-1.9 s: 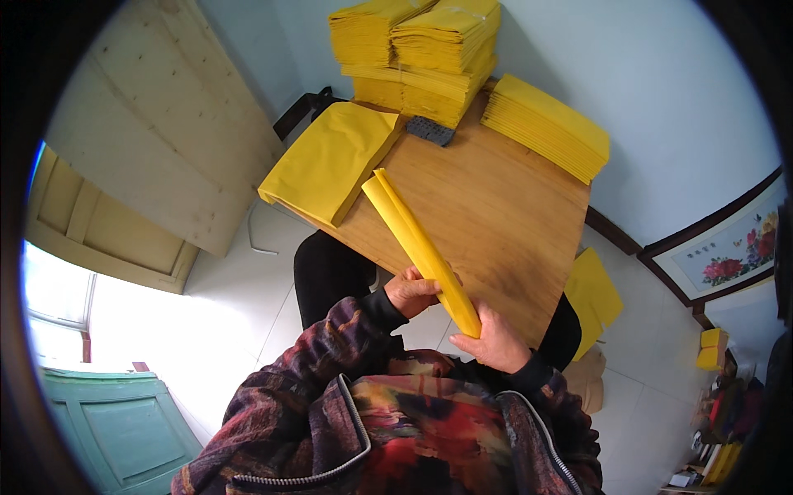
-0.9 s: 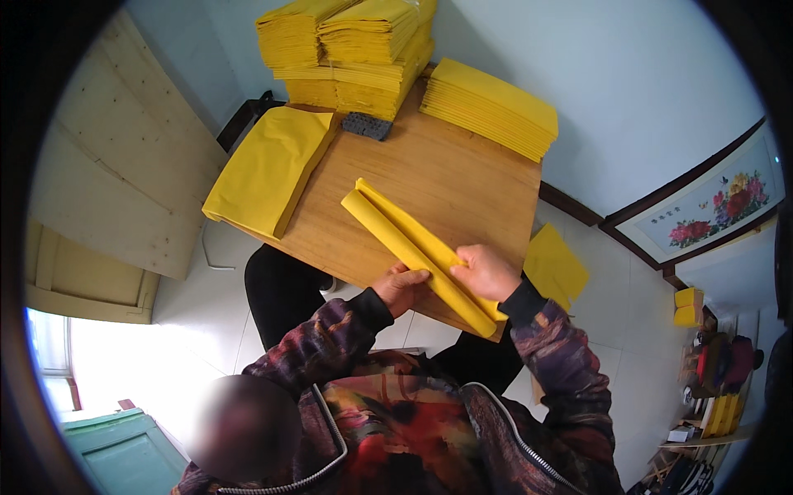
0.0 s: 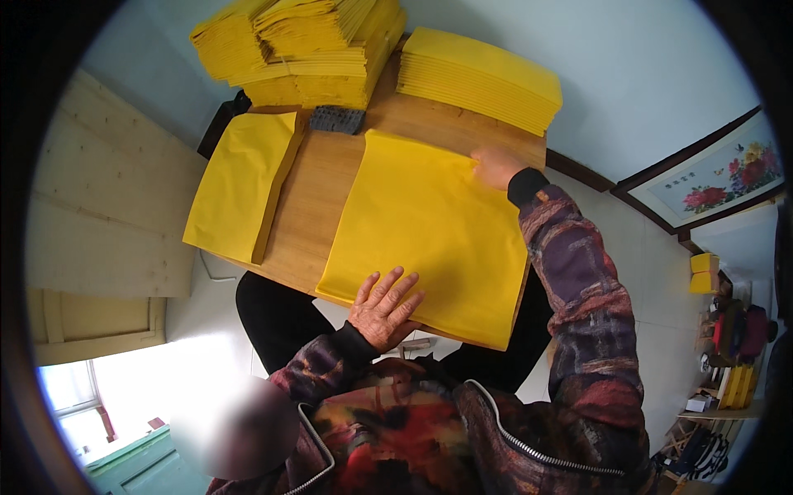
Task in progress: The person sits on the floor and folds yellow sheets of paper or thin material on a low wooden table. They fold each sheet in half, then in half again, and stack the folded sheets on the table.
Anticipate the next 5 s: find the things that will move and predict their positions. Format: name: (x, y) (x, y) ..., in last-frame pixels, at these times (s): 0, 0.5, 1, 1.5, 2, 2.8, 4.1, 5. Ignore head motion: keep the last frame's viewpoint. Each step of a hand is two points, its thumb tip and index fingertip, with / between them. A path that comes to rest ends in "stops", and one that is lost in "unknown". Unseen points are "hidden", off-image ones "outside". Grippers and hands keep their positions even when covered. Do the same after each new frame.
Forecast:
yellow paper sheets: (428, 231) (429, 233) (428, 234) (432, 227) (429, 232) (433, 219) (435, 232) (434, 248)
left hand: (413, 323)/(422, 294) (405, 333)/(418, 312) (399, 335)/(416, 303) (392, 327)/(409, 302) (393, 323)/(413, 300) (393, 318)/(410, 299) (396, 328)/(408, 304) (335, 298)/(346, 280)
right hand: (475, 171)/(477, 166) (481, 160)/(483, 150) (484, 154)/(482, 150) (478, 155)/(480, 147) (472, 148)/(467, 135) (430, 207)/(436, 177) (455, 331)/(471, 298) (482, 340)/(485, 309)

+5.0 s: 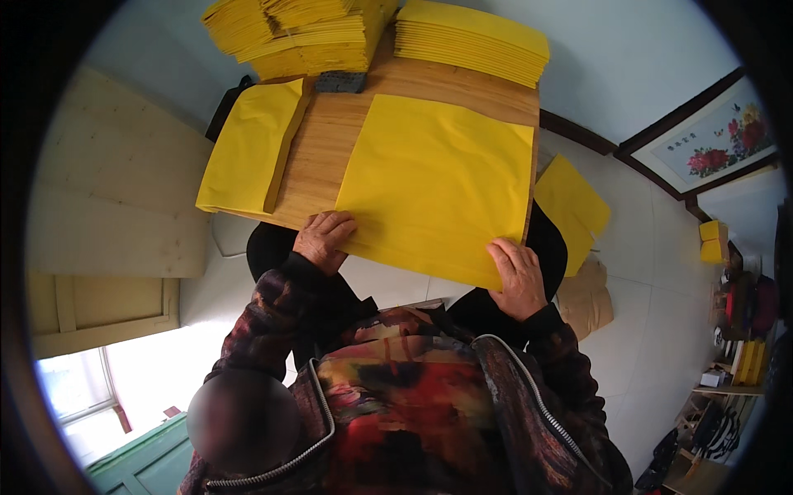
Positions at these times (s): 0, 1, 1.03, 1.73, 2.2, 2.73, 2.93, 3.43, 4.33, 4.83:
yellow paper sheets: (437, 189) (439, 172) stops
left hand: (344, 246)/(354, 226) (344, 220)/(342, 209) (343, 218)/(340, 207) (353, 174)/(344, 177) (352, 171)/(338, 175) (354, 172)/(340, 172) (353, 171)/(338, 172) (350, 171)/(337, 172) (368, 175)/(364, 152) (399, 231)/(390, 183)
right hand: (492, 282)/(492, 247) (506, 249)/(507, 238) (507, 246)/(509, 235) (514, 222)/(522, 230) (519, 215)/(525, 227) (518, 213)/(524, 223) (517, 214)/(522, 224) (515, 213)/(522, 223) (513, 213)/(518, 205) (513, 213)/(518, 205)

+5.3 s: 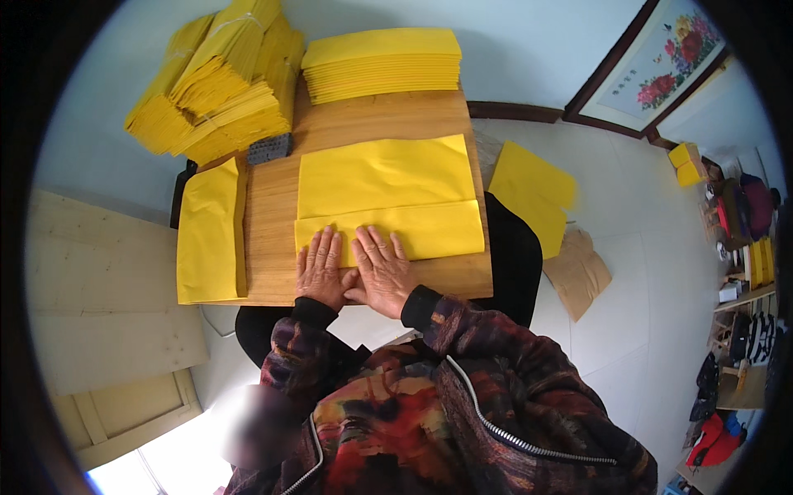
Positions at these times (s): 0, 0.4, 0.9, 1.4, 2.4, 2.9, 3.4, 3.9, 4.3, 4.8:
yellow paper sheets: (388, 199) (388, 201) (387, 201) (383, 199) (388, 200) (387, 200) (385, 217) (396, 231) (393, 232) (386, 240)
left hand: (355, 270)/(335, 233) (356, 271)/(332, 234) (359, 271)/(337, 234) (320, 254)/(294, 229) (338, 282)/(315, 247) (336, 276)/(315, 241) (327, 302)/(332, 284) (390, 333)/(393, 328) (390, 305)/(387, 297) (373, 300)/(360, 264)
right hand: (347, 294)/(353, 240) (439, 289)/(465, 236) (368, 289)/(364, 243) (445, 252)/(461, 207) (411, 307)/(419, 254) (453, 298)/(462, 266) (410, 325)/(399, 293) (410, 310)/(404, 294) (473, 251)/(467, 255) (438, 177)/(433, 175)

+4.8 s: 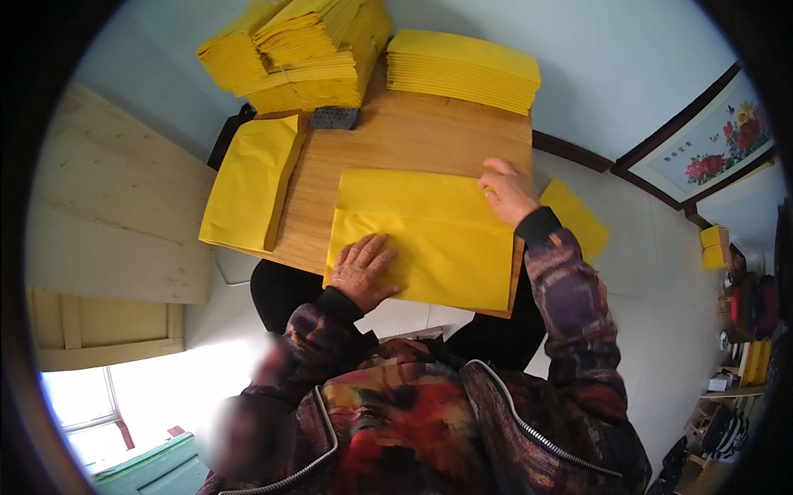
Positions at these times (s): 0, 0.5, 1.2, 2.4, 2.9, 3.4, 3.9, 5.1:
yellow paper sheets: (424, 236) (424, 237) (421, 242) (422, 239) (423, 239) (419, 255) (418, 258) (422, 241)
left hand: (394, 291)/(392, 252) (352, 283)/(363, 260) (334, 285)/(346, 267) (329, 257)/(333, 243) (325, 263)/(329, 247) (311, 288)/(330, 261) (318, 288)/(338, 268) (328, 249)/(328, 247)
right hand: (489, 192)/(485, 189) (488, 318)/(490, 276) (493, 315)/(491, 274) (499, 298)/(501, 285) (504, 302)/(503, 281) (509, 323)/(492, 302) (504, 312)/(495, 299) (509, 277)/(513, 283)

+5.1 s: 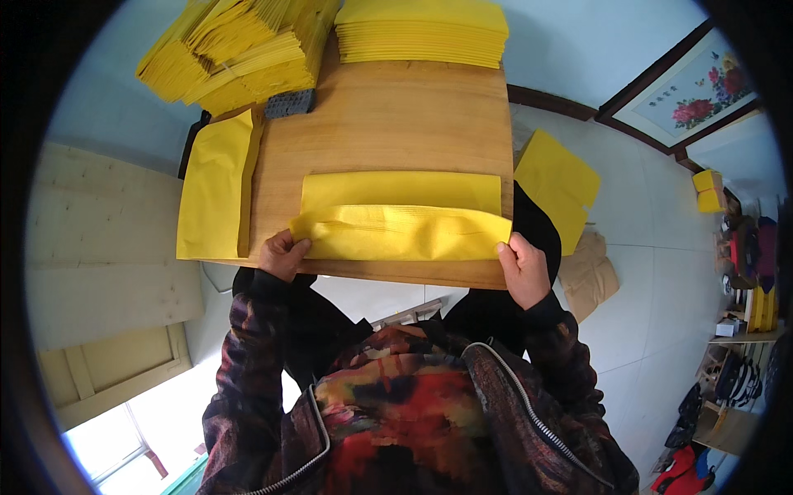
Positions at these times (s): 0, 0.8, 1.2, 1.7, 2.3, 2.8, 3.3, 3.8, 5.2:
left hand: (306, 242)/(305, 241) (309, 230)/(301, 237) (313, 228)/(302, 234) (315, 231)/(304, 237) (314, 229)/(307, 232) (312, 225)/(305, 226) stops
right hand: (501, 245)/(506, 251) (496, 228)/(504, 234) (497, 225)/(505, 232) (499, 226)/(506, 232) (499, 225)/(506, 233) (500, 226)/(506, 232) (496, 225)/(504, 230) (493, 222)/(501, 227) (387, 275)/(390, 222)

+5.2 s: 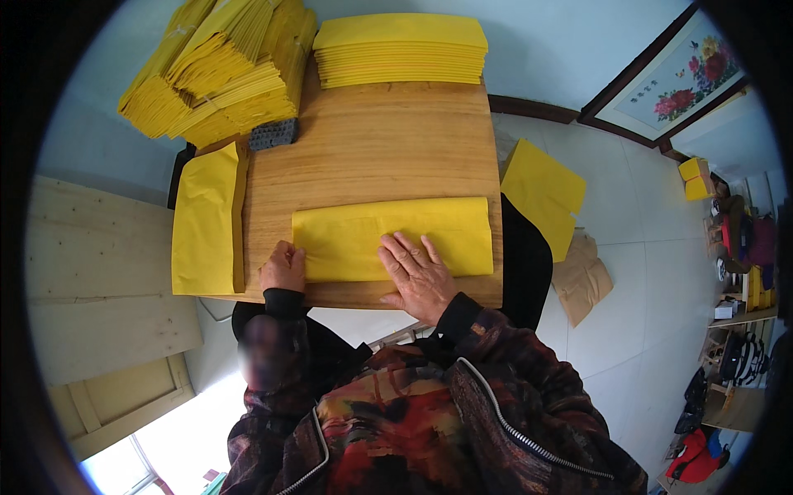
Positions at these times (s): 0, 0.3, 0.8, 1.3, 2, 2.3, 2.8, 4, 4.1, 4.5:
left hand: (301, 250)/(293, 255) (304, 249)/(295, 253) (307, 249)/(300, 253) (305, 250)/(298, 253) (387, 268)/(381, 239) (397, 261)/(372, 220) (368, 256)/(344, 220) (412, 251)/(397, 214) (433, 255)/(413, 216) (342, 255)/(313, 225)
right hand: (383, 300)/(381, 249) (404, 287)/(404, 239) (428, 271)/(426, 230) (421, 273)/(421, 229) (422, 274)/(420, 229) (422, 276)/(422, 225) (368, 283)/(366, 237) (413, 253)/(406, 216) stops

